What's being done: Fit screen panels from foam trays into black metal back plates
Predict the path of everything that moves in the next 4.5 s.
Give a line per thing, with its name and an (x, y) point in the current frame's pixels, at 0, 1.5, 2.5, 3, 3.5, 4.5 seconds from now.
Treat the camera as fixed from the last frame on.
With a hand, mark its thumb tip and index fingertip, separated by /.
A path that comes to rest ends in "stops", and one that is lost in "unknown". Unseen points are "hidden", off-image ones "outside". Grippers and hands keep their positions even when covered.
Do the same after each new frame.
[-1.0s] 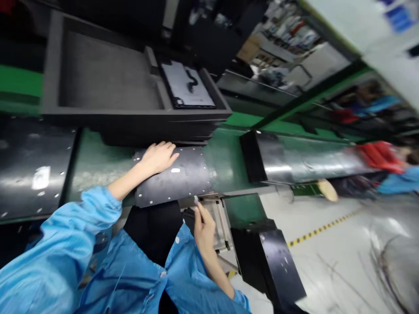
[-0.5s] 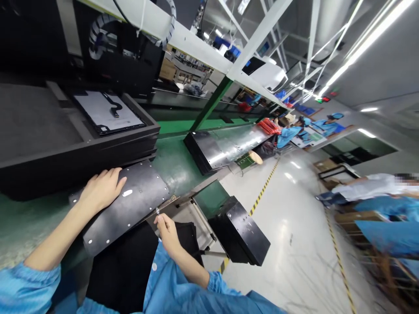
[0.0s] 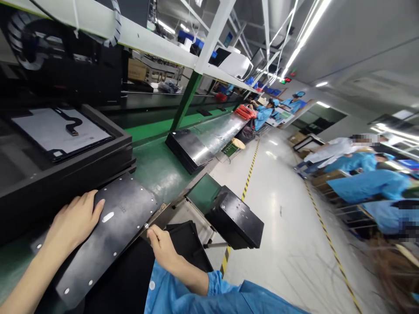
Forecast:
black metal plate with small oval label: (101, 235) (95, 233) (102, 230) (102, 229) (119, 217) (119, 217)
screen panel with flex cable: hidden hidden (156, 246) (191, 172) (111, 153) (33, 118)
thin metal pry tool: (147, 228) (127, 231) (215, 249) (240, 192) (128, 135) outside
left hand: (101, 201)/(96, 193) (98, 229)/(123, 203) (102, 233)/(128, 211) (126, 237)/(129, 219) (134, 246)/(125, 217) (134, 248)/(122, 219)
right hand: (149, 230)/(148, 241) (126, 236)/(119, 213) (200, 226)/(183, 229) (208, 187)/(207, 186) (106, 150)/(111, 153) outside

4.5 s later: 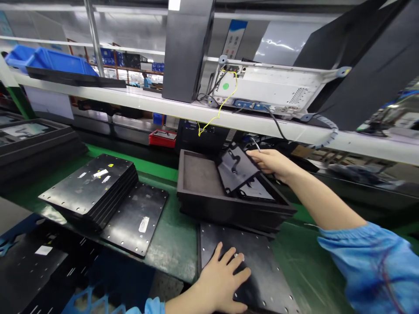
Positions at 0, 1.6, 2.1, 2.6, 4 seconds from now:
black metal plate with white rectangular label: (136, 218) (138, 258) (184, 300) (251, 284) (237, 263)
screen panel with flex cable: (237, 167) (204, 174) stops
thin metal pry tool: (256, 145) hidden hidden outside outside
left hand: (253, 313)/(251, 271) outside/(143, 288) outside outside/(229, 291) (251, 250)/(241, 228)

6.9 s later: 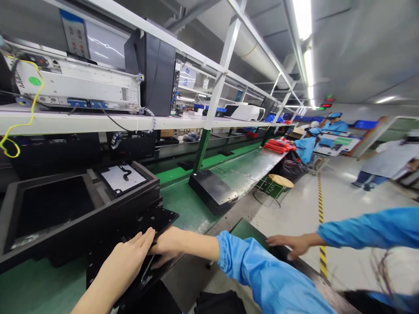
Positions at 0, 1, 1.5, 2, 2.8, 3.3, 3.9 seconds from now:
black metal plate with white rectangular label: (128, 249) (133, 257) stops
screen panel with flex cable: hidden (221, 234) (182, 204) (68, 196) (54, 206) stops
thin metal pry tool: (148, 267) (280, 256) (205, 195) (95, 168) (175, 193) (182, 206) (182, 208)
left hand: (133, 252)/(153, 234) (146, 272)/(166, 257) (158, 285)/(153, 252) (157, 285)/(152, 249) (144, 283)/(153, 252) (142, 281)/(152, 253) (144, 277)/(150, 250)
right hand: (151, 270)/(146, 253) (242, 239)/(243, 239) (190, 202)/(192, 207) (78, 180)/(88, 183) (174, 203)/(176, 199) (187, 213)/(185, 210) (187, 215)/(184, 212)

